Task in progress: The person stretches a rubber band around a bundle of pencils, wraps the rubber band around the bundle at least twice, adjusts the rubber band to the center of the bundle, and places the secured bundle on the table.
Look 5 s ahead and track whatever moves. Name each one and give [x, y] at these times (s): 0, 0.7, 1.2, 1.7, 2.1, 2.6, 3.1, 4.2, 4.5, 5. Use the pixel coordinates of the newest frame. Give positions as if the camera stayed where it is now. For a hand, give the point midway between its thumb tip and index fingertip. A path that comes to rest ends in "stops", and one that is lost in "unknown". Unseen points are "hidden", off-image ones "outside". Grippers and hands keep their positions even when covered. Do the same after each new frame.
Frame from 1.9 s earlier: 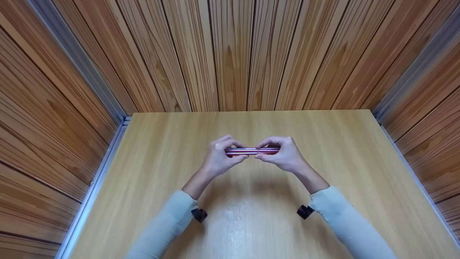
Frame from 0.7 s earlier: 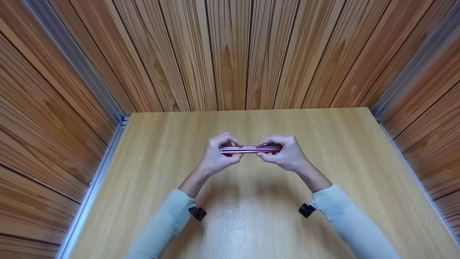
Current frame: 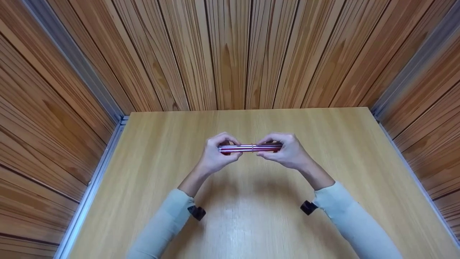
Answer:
bundle of colored pencils: [250, 148] [250, 151] [247, 146] [249, 148] [252, 151] [252, 151] [247, 146] [249, 148] [248, 153] [246, 159]
thin rubber band: [253, 148] [251, 151] [247, 146] [248, 148] [253, 151] [252, 151] [248, 146] [252, 148] [251, 153] [250, 159]
left hand: [244, 150] [247, 151] [239, 147] [241, 149] [248, 151] [247, 152] [239, 148] [235, 149] [235, 154] [234, 160]
right hand: [260, 150] [253, 152] [265, 148] [264, 151] [256, 153] [257, 153] [263, 148] [265, 149] [264, 154] [261, 160]

